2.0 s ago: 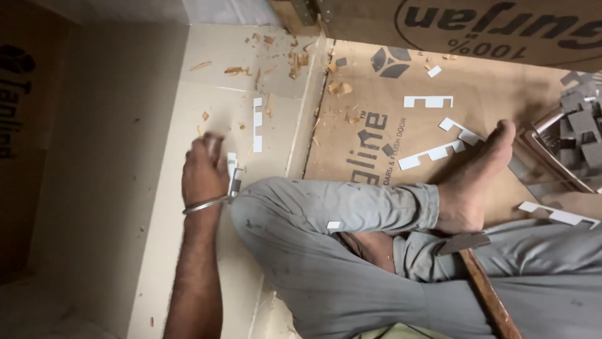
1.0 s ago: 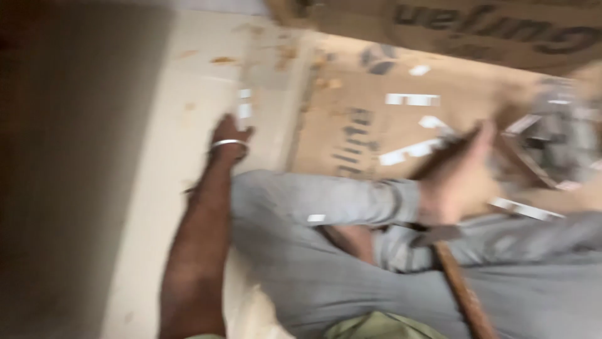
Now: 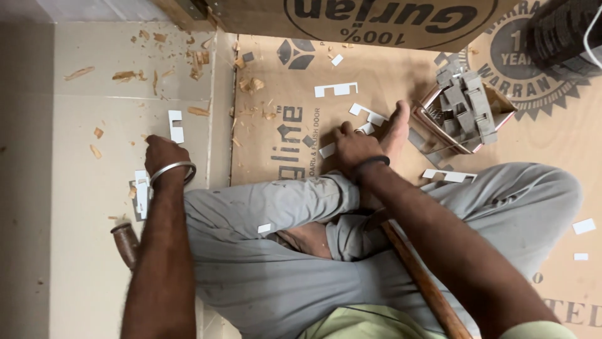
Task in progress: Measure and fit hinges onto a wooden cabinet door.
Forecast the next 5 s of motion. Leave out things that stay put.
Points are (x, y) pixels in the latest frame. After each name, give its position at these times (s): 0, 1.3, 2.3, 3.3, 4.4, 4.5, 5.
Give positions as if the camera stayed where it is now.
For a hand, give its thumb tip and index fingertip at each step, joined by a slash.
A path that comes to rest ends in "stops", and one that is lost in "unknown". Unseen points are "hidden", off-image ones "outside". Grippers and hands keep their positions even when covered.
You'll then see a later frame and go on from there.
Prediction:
wooden-handled chisel: (128, 252) (128, 252) (128, 252) (128, 252) (128, 252) (128, 252) (147, 266)
white notched strip: (176, 129) (323, 134) (324, 131) stops
white notched strip: (342, 141) (340, 152) (328, 130) stops
left hand: (177, 147)/(165, 146) (325, 139)/(323, 143) (317, 138)/(317, 133) (309, 139)/(309, 126) (198, 198)/(198, 185) (135, 231)/(119, 225) (158, 274)/(147, 276)
right hand: (342, 150)/(339, 135) (329, 143)/(326, 145) (342, 144)/(335, 110) (343, 131)/(344, 120) (360, 132)/(358, 111) (372, 132)/(367, 112) (376, 156)/(376, 139)

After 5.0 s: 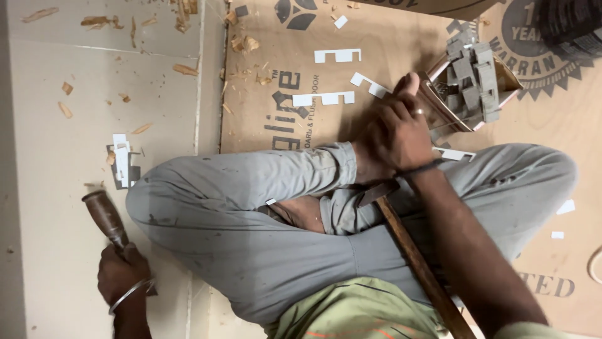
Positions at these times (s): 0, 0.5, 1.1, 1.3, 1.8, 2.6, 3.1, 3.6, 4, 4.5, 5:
wooden-handled chisel: (119, 240) (223, 180) (452, 80) (427, 88) (451, 84) (422, 86) (398, 80) (391, 78) (389, 75) (376, 63) (409, 56)
white notched strip: (323, 99) (323, 99) (340, 89) (337, 92) (340, 97) (337, 97) (336, 98) (335, 98) (334, 97) (304, 91) (304, 91)
white notched strip: (325, 99) (325, 99) (343, 89) (339, 91) (341, 95) (338, 95) (335, 96) (332, 95) (330, 93) (296, 78) (296, 78)
left hand: (132, 244)/(121, 246) (240, 227)/(240, 219) (334, 103)/(332, 80) (342, 105)/(340, 87) (335, 107)/(338, 97) (338, 108)/(337, 97) (340, 111)/(339, 100) (340, 110)/(340, 99) (341, 110)/(339, 101) (349, 85)/(337, 63) (410, 66)/(399, 53)
right hand: (374, 129)/(376, 111) (327, 195)/(315, 169) (455, 77)/(458, 64) (430, 79)/(435, 73) (474, 92)/(470, 104) (425, 96)/(440, 71) (400, 86)/(401, 61) (399, 84)/(393, 62) (397, 77)/(391, 58) (380, 70)/(370, 49) (373, 73)/(374, 61)

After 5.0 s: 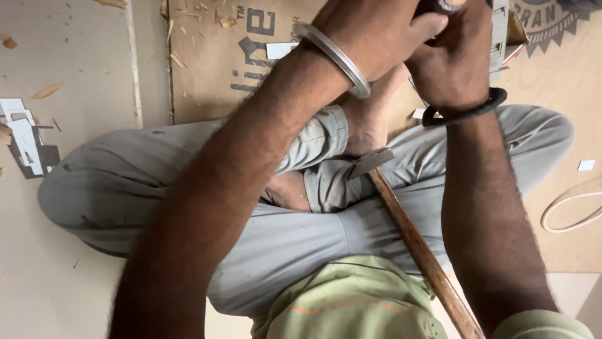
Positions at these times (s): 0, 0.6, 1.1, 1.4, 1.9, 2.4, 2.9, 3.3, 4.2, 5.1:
wooden-handled chisel: (444, 8) (427, 13) outside (428, 7) (422, 15) (428, 19) (426, 15) (414, 16) (408, 14) (459, 208)
wooden-handled hammer: (414, 240) (416, 223) (435, 226) (440, 225) (458, 219) (546, 183) (554, 145) (503, 116) (568, 172) hidden
left hand: (442, 24)/outside (426, 39)/outside (426, 27)/outside (434, 34)/outside (426, 47)/outside (429, 49)/outside (427, 47)/outside (418, 44)/outside (414, 43)/outside (459, 280)/(484, 280)
right hand: (391, 30)/(396, 11) (389, 208)/(410, 178) (427, 198)/(429, 192) (444, 191)/(430, 196) (457, 197)/(456, 173) (538, 198)/(560, 167) (558, 161)/(601, 106) (503, 143)/(534, 95) (585, 163)/(553, 171) unknown

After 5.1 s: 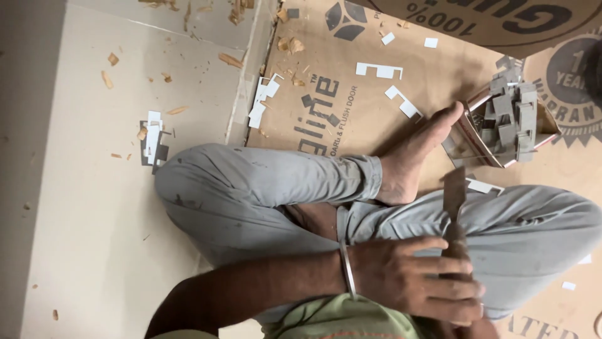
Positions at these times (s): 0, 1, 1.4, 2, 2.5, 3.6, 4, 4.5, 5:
wooden-handled chisel: (456, 240) (524, 249) (514, 251) (508, 254) stops
white notched strip: (258, 103) (264, 88) (267, 88) (266, 85) (268, 87) (279, 88) (283, 89) (290, 100) (295, 103)
white notched strip: (267, 94) (267, 94) (267, 94) (267, 94) (267, 94) (267, 94) (285, 94) (284, 97) (288, 99)
left hand: (454, 308)/(477, 309) (276, 103)/(255, 96) (271, 106)/(258, 98) (272, 100)/(263, 89) (272, 103)/(266, 95) (270, 101)/(265, 91) (274, 95)/(263, 78) (283, 104)/(277, 95) (290, 101)/(291, 96)

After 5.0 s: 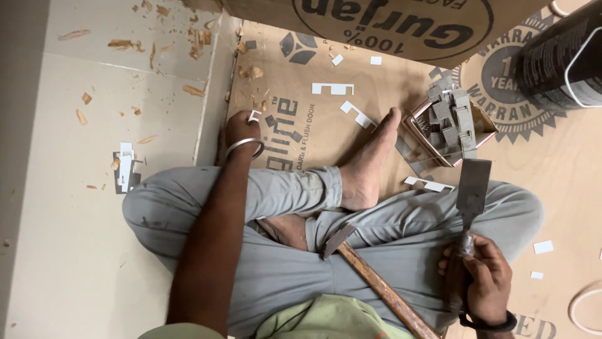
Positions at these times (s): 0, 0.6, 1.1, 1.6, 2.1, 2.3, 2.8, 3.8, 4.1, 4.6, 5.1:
wooden-handled chisel: (466, 238) (466, 237) (466, 238) (466, 238) (392, 254) (382, 244) (364, 226) (373, 230) stops
white notched strip: (254, 118) (256, 121) (291, 127) (308, 115) (311, 118) (318, 125) (313, 125) stops
white notched strip: (255, 119) (258, 121) (295, 130) (314, 111) (306, 110) (306, 118) (295, 118) (294, 117) (295, 117) stops
left hand: (257, 120)/(258, 116) (255, 129)/(243, 123) (288, 121)/(286, 115) (303, 120)/(286, 118) (298, 125)/(301, 115) (303, 129)/(309, 122) (295, 124)/(284, 116) (293, 124)/(292, 119) (294, 124)/(293, 119) (298, 125)/(292, 113) (313, 142)/(313, 131)
right hand: (470, 260)/(462, 237) (471, 259)/(464, 237) (470, 259)/(463, 238) (470, 259)/(464, 238) (398, 279)/(404, 249) (379, 266)/(384, 239) (355, 235)/(364, 215) (332, 132)/(338, 125) (332, 133)/(338, 125) (331, 133)/(336, 126) (331, 132)/(334, 121)

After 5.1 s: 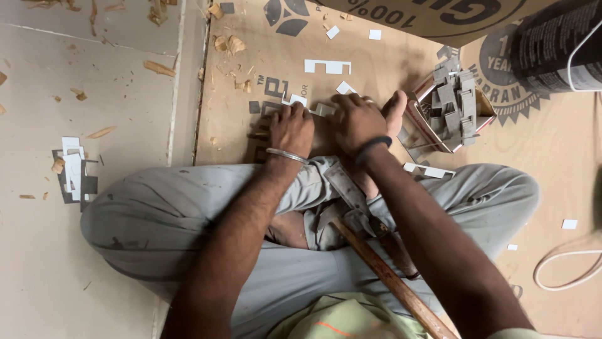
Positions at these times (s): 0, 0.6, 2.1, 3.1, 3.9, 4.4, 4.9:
wooden-handled chisel: (376, 226) (376, 227) (379, 112) (366, 104) (363, 84) stops
wooden-handled hammer: (383, 273) (383, 273) (383, 273) (383, 273) (383, 273) (386, 253) (396, 247)
left hand: (305, 127)/(304, 113) (301, 130)/(301, 111) (306, 131)/(305, 117) (311, 128)/(312, 111) (352, 106)/(349, 84) stops
right hand: (334, 121)/(336, 106) (391, 258)/(398, 232) (385, 124)/(388, 103) (371, 107)/(369, 86) (351, 168)/(365, 135) (358, 248)/(369, 230) (379, 235)/(381, 226)

